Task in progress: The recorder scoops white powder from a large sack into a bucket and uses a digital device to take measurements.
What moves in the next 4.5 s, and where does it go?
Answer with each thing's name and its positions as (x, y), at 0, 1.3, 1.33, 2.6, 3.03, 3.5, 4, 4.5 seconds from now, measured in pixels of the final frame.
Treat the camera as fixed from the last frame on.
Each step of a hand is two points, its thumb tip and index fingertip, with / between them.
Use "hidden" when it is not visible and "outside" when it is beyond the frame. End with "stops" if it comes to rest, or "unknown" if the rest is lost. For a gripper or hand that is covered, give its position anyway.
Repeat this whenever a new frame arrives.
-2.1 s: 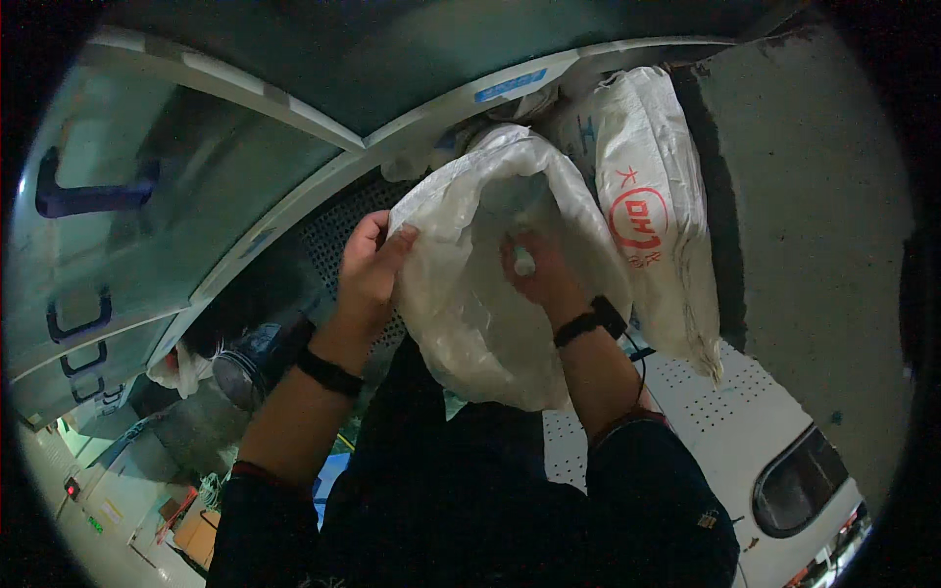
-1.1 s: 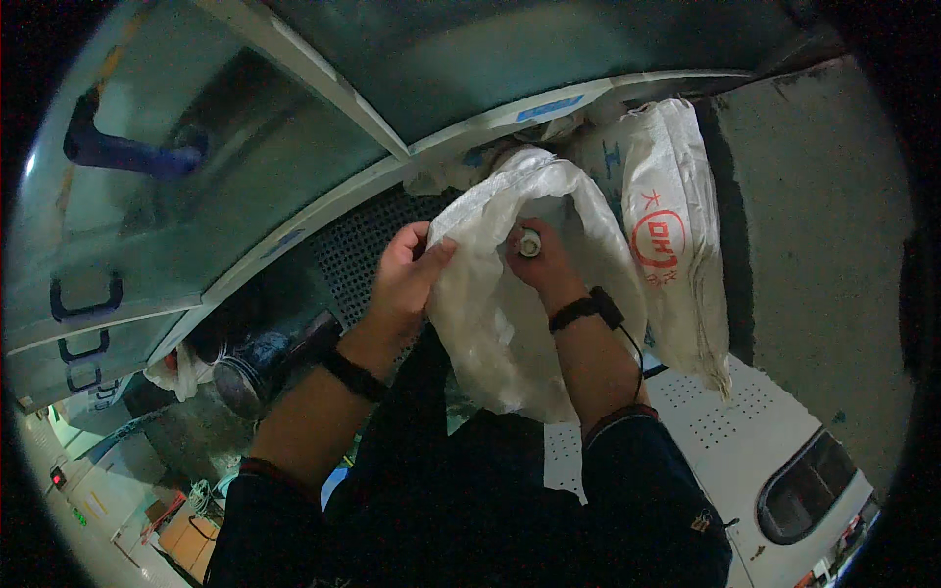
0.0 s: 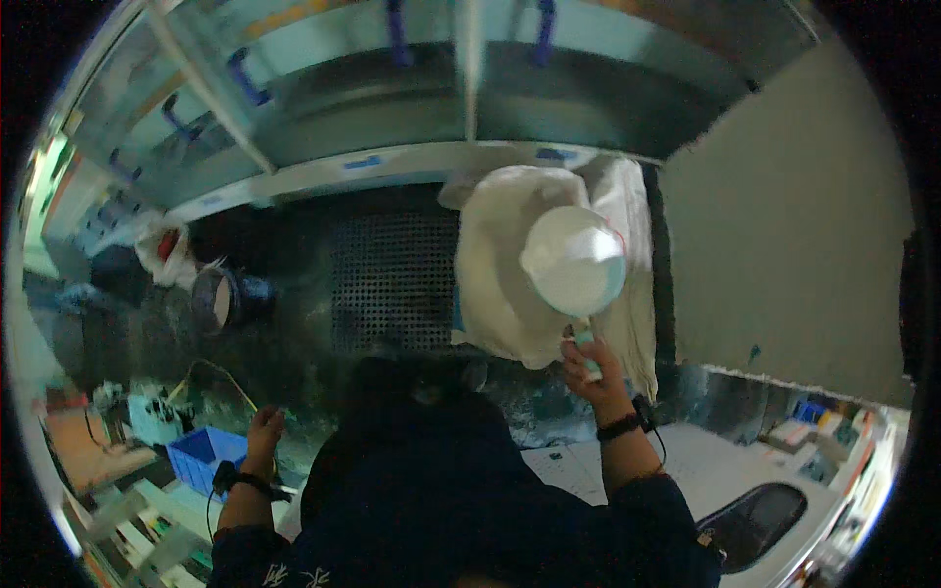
light blue plastic scoop: (575, 262) (185, 282) (188, 283) (238, 207) (604, 222) hidden hidden hidden
left hand: (278, 414)/(281, 412) (266, 490)/(274, 491) (269, 490)/(278, 491) (236, 437)/(238, 437) (216, 353)/(218, 348) (238, 340)/(241, 336) (214, 402)/(217, 405) (191, 397)/(195, 399)
right hand: (584, 346)/(568, 334) (203, 289)/(207, 287) (206, 290)/(210, 288) (254, 237)/(266, 214) (545, 284)/(594, 277) (532, 179)/(552, 172) unknown

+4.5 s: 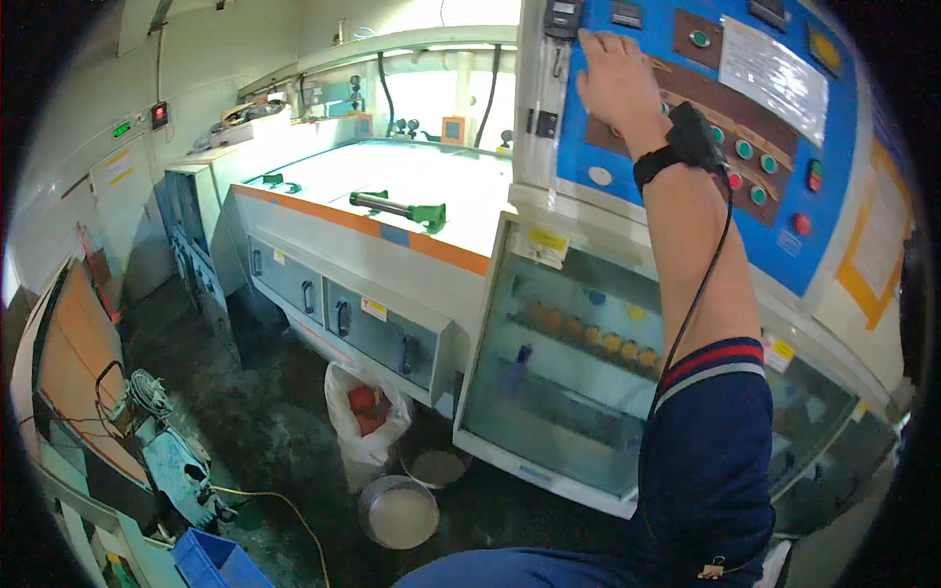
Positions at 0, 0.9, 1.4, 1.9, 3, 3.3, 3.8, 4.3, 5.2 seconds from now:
black digital hanging scale: (562, 16) (570, 12) outside (463, 190) (446, 507) (444, 507) (462, 511) (448, 509) (429, 495)
left hand: outside (335, 546)/(331, 545) (353, 574)/(349, 575) (345, 537)/(338, 539) (354, 509)/(361, 518) (360, 508)/(352, 512) (356, 486)/(355, 490) (381, 503)/(376, 509) (387, 501)/(395, 515)
right hand: (585, 70)/(582, 34) outside outside (463, 186)/(457, 184) (462, 505)/(465, 505) (461, 505)/(466, 507) (478, 514)/(483, 514) (465, 509)/(472, 512) (443, 498)/(448, 501)

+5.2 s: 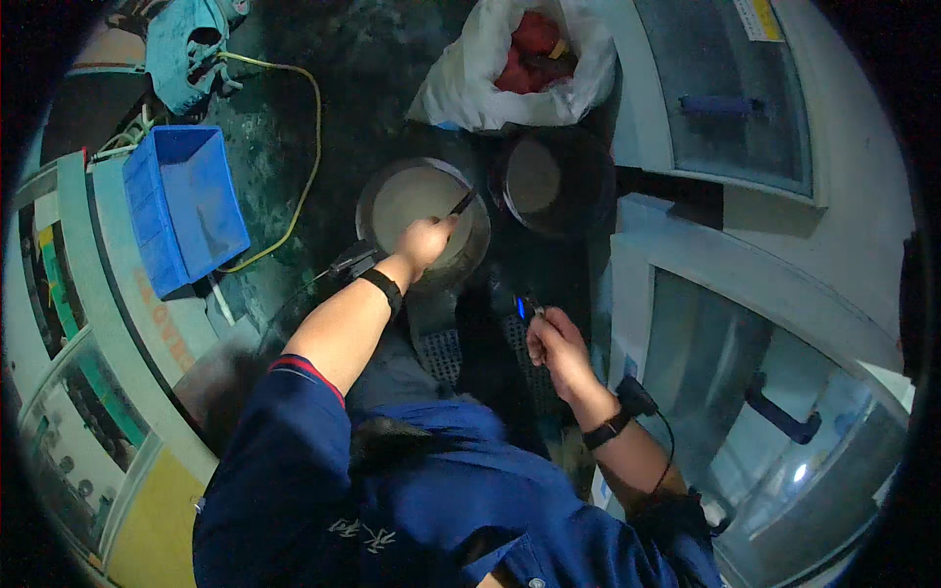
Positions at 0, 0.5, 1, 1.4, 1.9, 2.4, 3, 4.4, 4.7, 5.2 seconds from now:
bucket with black handle and powder: (422, 220) (422, 219) (415, 221) (410, 221) (411, 222) (411, 221) (419, 220) (189, 421) (111, 543) hidden
black digital hanging scale: (525, 307) (486, 267) (440, 260) (438, 260) (451, 253) (422, 265) (428, 256) outside hidden hidden
left hand: (453, 218)/(445, 235) (421, 214)/(433, 223) (395, 231)/(421, 234) (405, 225)/(436, 230) (411, 228)/(431, 233) (417, 227)/(437, 234) (435, 245)/(444, 239) (254, 329)/(257, 321) (242, 320)/(245, 310) (243, 331)/(247, 322)
right hand: (535, 322)/(536, 332) (492, 271)/(494, 284) (462, 262)/(463, 273) (475, 257)/(475, 270) (487, 248)/(488, 263) (465, 262)/(465, 274) (450, 267)/(450, 277) unknown

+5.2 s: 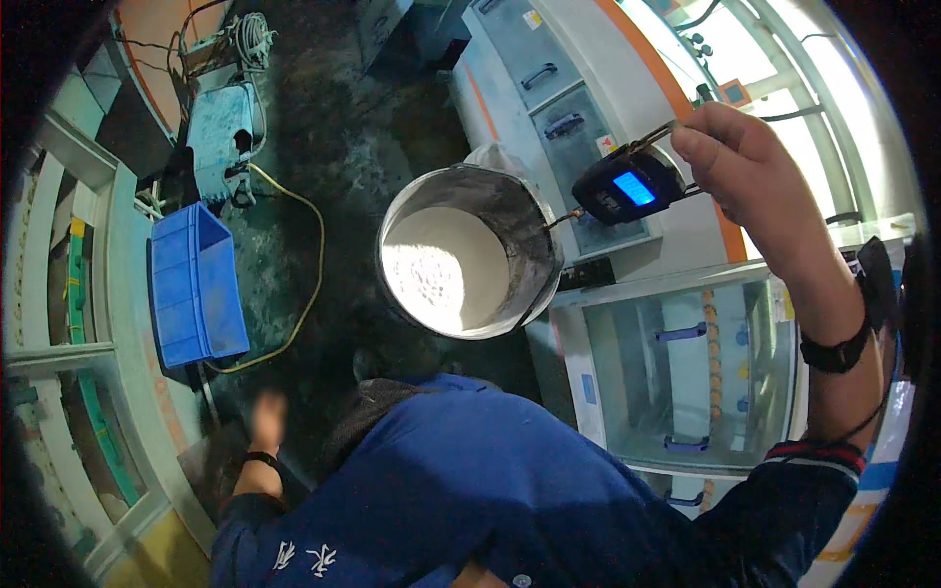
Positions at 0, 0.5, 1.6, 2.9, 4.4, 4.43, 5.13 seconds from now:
bucket with black handle and powder: (468, 253) (469, 275) (437, 292) (423, 291) (445, 309) stops
black digital hanging scale: (628, 188) (620, 212) (487, 272) (457, 281) (713, 326) (720, 326) (819, 350)
left hand: (276, 399)/(278, 394) (280, 392)/(280, 386) (273, 431)/(269, 425) (285, 435)/(279, 432) (704, 338)/(706, 315) (709, 339)/(712, 317) (810, 364)/(811, 352)
right hand: (679, 137)/(679, 161) (662, 162)/(671, 174) (490, 267)/(497, 266) (469, 271)/(468, 275) (653, 460)/(648, 456) (638, 471)/(634, 468) (628, 516)/(626, 514)

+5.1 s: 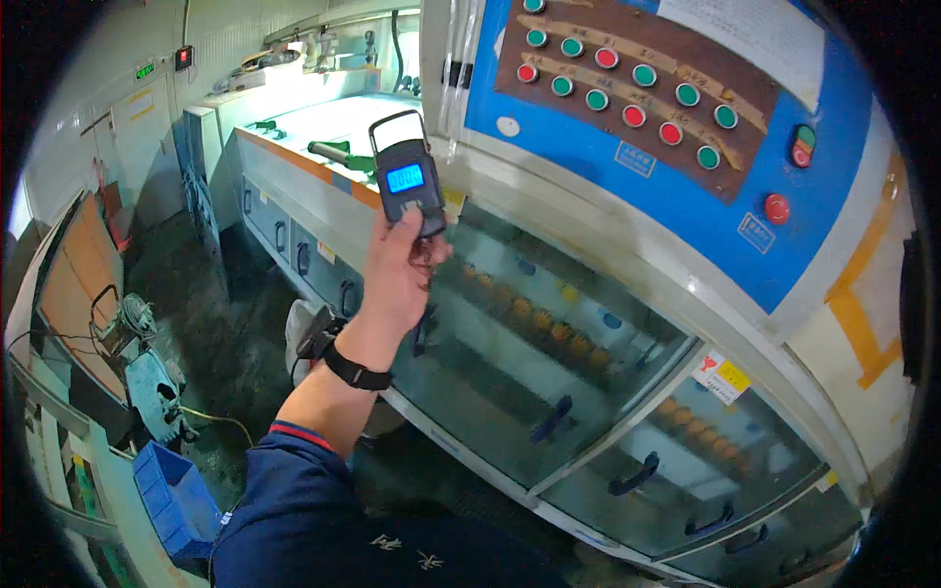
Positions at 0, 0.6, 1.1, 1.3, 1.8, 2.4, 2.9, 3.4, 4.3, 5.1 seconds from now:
black digital hanging scale: (409, 187) outside outside outside hidden hidden hidden hidden hidden hidden
left hand: (411, 211)/(419, 200) outside outside outside (524, 447)/(531, 444) outside outside outside outside outside
right hand: (621, 525)/(620, 524) (617, 551)/(617, 550) (596, 585)/(598, 585) outside outside outside outside outside outside outside

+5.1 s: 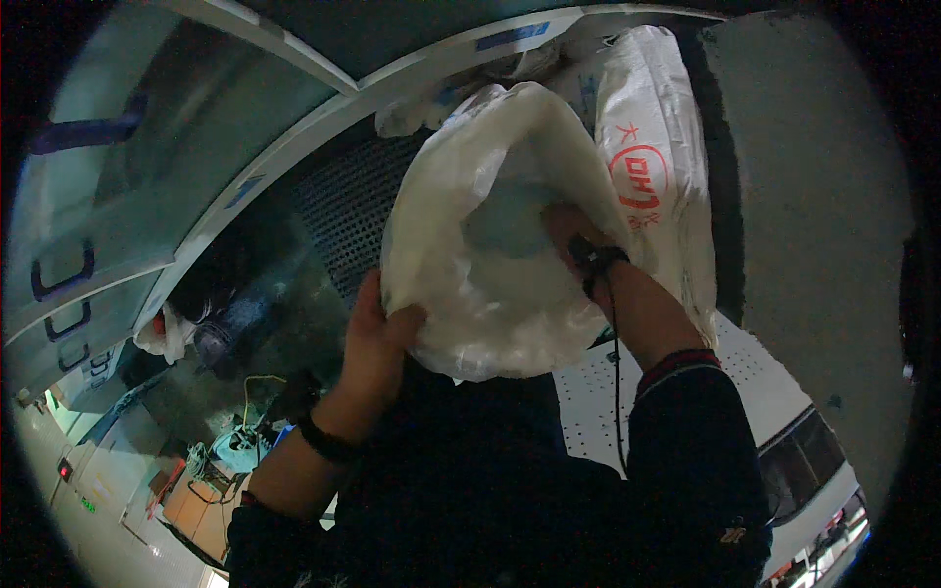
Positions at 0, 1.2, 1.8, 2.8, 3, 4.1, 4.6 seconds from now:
white powder sack with blue lettering: (493, 243) (528, 222) (496, 225) (501, 182) (501, 182) (501, 182) hidden
left hand: (416, 312)/(405, 271) (586, 246)/(575, 201) (539, 164)/(544, 143) (340, 273)/(338, 261) (310, 306)/(308, 291) (296, 462)/(297, 454) (368, 490)/(376, 485)
right hand: (547, 221)/(545, 206) (592, 325)/(589, 302) (562, 238)/(559, 224) (635, 350)/(634, 342) (649, 339)/(645, 335) (441, 194)/(451, 185) (210, 280)/(215, 268)

